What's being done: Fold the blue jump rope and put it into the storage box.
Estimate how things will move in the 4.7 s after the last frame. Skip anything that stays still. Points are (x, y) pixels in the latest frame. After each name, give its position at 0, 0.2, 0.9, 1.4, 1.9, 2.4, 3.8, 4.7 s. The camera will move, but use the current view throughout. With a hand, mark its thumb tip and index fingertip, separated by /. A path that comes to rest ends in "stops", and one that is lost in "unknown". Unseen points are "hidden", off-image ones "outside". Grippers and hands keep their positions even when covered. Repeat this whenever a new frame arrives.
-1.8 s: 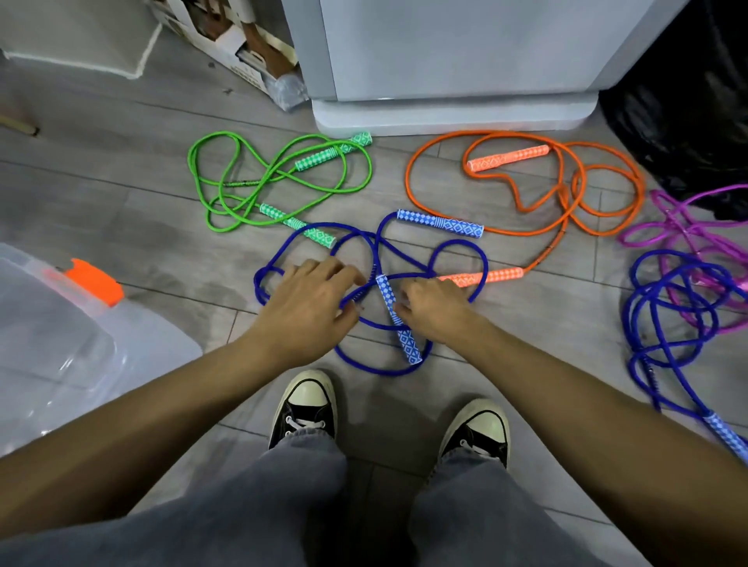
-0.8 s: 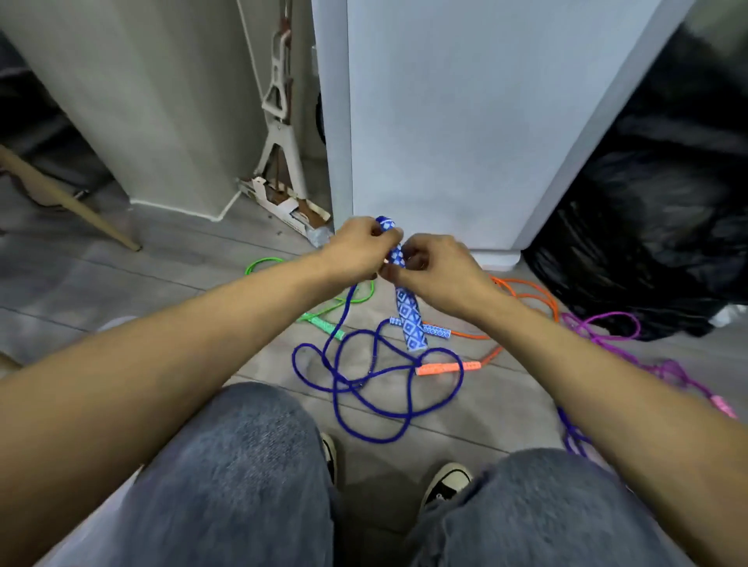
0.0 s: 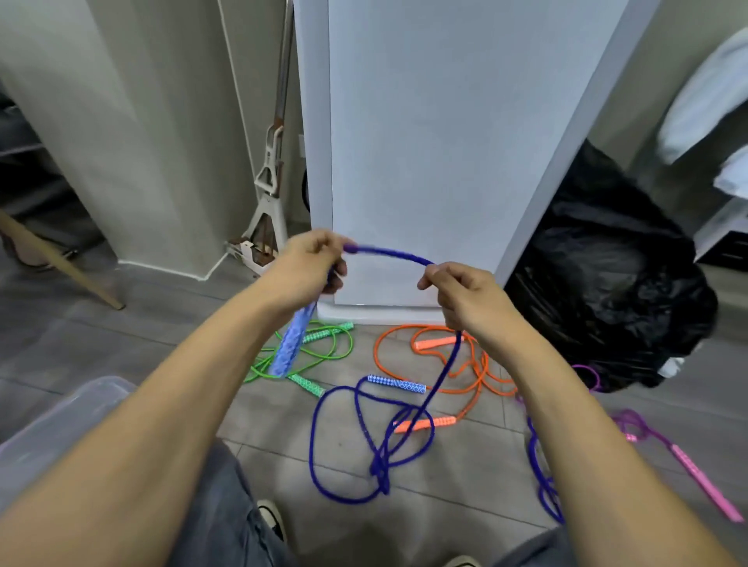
blue jump rope with patterned handles: (392, 403) (389, 392) (372, 368) (358, 364) (339, 331) (357, 296) (362, 273) (350, 336)
left hand: (336, 246)/(355, 258) (376, 272)/(393, 295) (338, 262)/(358, 268) (374, 280)/(390, 284) (309, 249)/(318, 247) (287, 224)/(293, 237) (268, 227)/(279, 236) (350, 259)/(364, 265)
right hand: (430, 267)/(421, 290) (427, 258)/(418, 282) (435, 265)/(425, 280) (385, 281)/(385, 284) (365, 308)/(358, 331) (426, 290)/(425, 305) (448, 364)/(449, 377) (429, 272)/(429, 267)

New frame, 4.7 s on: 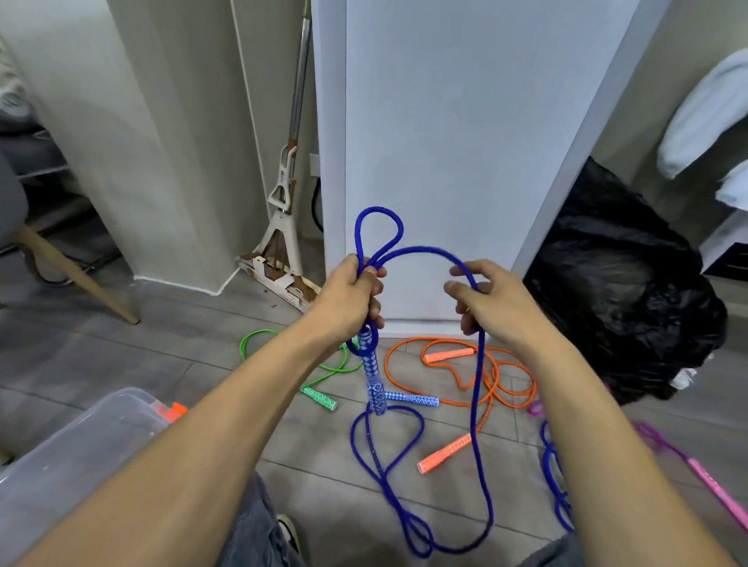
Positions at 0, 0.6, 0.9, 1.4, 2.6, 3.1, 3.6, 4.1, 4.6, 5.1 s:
blue jump rope with patterned handles: (372, 345) (370, 347) (346, 309) (386, 314) (306, 302) (386, 326) (389, 337) (374, 273) (337, 294) (386, 310)
left hand: (371, 270)/(384, 277) (380, 284)/(394, 295) (321, 256)/(336, 259) (376, 273)/(390, 278) (283, 239)/(296, 246) (384, 264)/(387, 275) (404, 294)/(405, 305) (374, 269)/(371, 279) (323, 257)/(332, 260) (379, 270)/(384, 269)
right hand: (447, 282)/(446, 277) (473, 266)/(448, 274) (457, 289)/(462, 304) (407, 284)/(408, 285) (427, 329)/(429, 350) (412, 291)/(409, 306) (414, 286)/(418, 301) (427, 297)/(429, 319) (466, 266)/(455, 286) (429, 276)/(427, 278)

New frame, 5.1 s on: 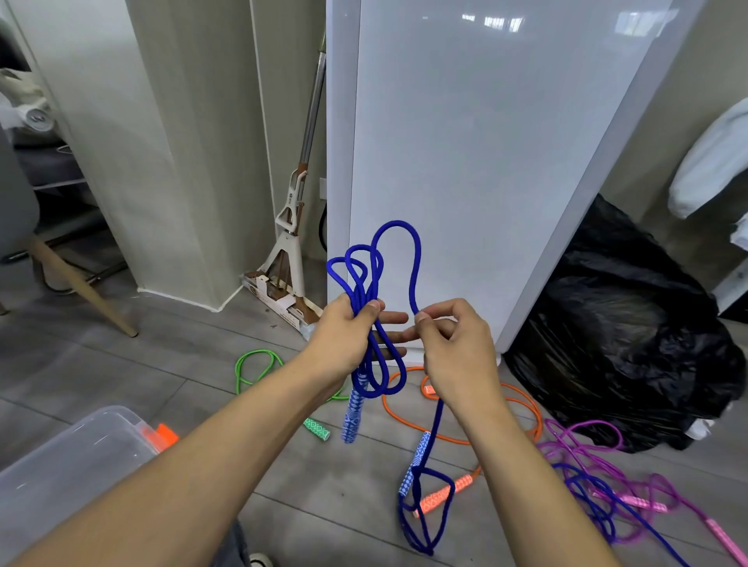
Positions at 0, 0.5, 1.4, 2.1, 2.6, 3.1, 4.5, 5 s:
blue jump rope with patterned handles: (380, 345) (377, 350) (375, 365) (378, 348) (343, 289) (356, 308) (385, 345) (331, 353)
left hand: (376, 302)/(381, 302) (368, 295)/(372, 301) (377, 297)/(385, 295) (377, 288)/(376, 303) (243, 278)/(240, 284) (257, 282)/(262, 287) (394, 328)/(387, 337) (316, 313)/(320, 323)
right hand: (427, 312)/(425, 314) (392, 334)/(391, 343) (424, 347)/(421, 361) (417, 381)/(420, 380) (513, 290)/(506, 306) (524, 293)/(510, 315) (462, 321)/(457, 335) (562, 292)/(553, 318)

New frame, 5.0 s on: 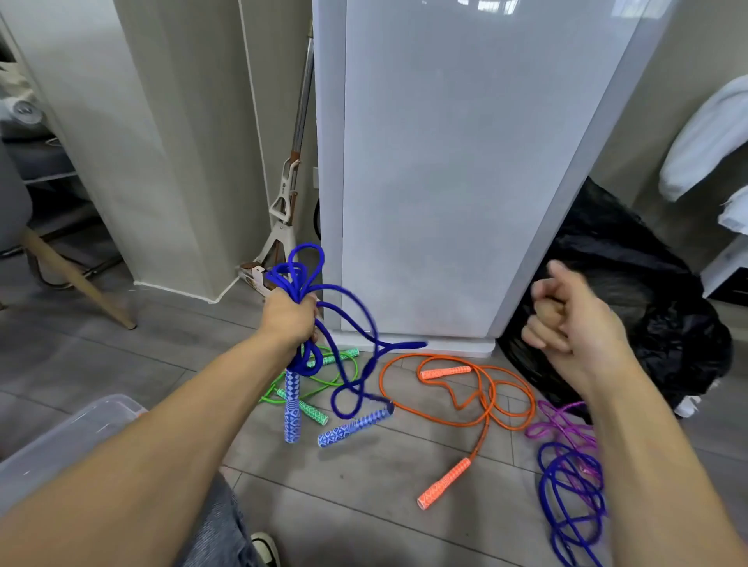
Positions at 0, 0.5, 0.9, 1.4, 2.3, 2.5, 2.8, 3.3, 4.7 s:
blue jump rope with patterned handles: (325, 337) (333, 338) (353, 339) (363, 319) (367, 332) (350, 347) (378, 358) (404, 406) (377, 382)
left hand: (309, 298)/(313, 307) (348, 297)/(349, 301) (361, 295)/(359, 302) (302, 320)/(299, 307) (312, 332)/(309, 334) (348, 349)/(344, 346) (374, 371)/(377, 364) (400, 414)/(391, 417) (376, 374)/(379, 387)
right hand: (546, 271)/(537, 295) (382, 359)/(357, 356) (392, 392)/(381, 379) (498, 300)/(500, 308) (531, 269)/(501, 280) (440, 303)/(410, 319) (438, 259)/(414, 282) (553, 273)/(542, 282) (424, 307)/(429, 308)

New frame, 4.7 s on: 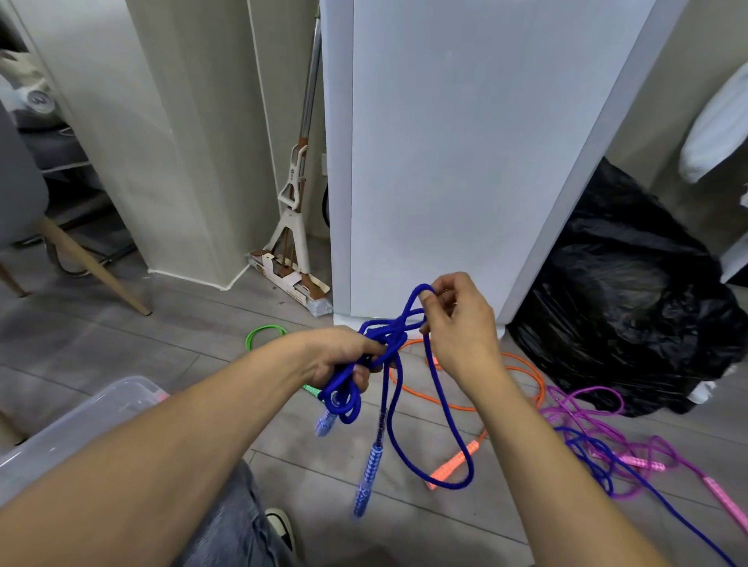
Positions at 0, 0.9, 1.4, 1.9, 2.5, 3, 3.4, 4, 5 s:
blue jump rope with patterned handles: (386, 362) (371, 364) (380, 332) (361, 357) (376, 344) (349, 334) (349, 324) (363, 293) hidden
left hand: (385, 355)/(388, 368) (375, 336)/(377, 342) (383, 317)/(381, 321) (361, 328)/(360, 329) (363, 341)/(364, 342) (334, 316)/(336, 316) (338, 270)/(346, 275) (365, 225)/(366, 231) unknown
right hand: (433, 289)/(438, 289) (405, 338)/(410, 340) (443, 311)/(438, 319) (413, 310)/(401, 306) (459, 277)/(442, 277) (505, 325)/(500, 345) (479, 408)/(491, 424) (393, 414)/(403, 377) unknown

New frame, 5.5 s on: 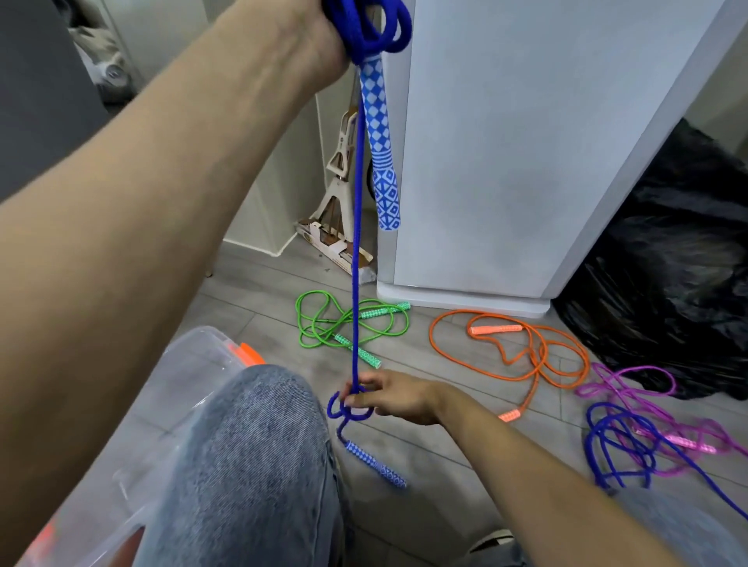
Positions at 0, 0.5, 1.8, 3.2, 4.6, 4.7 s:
blue jump rope with patterned handles: hidden hidden (342, 230) (424, 286) (431, 284) (427, 278)

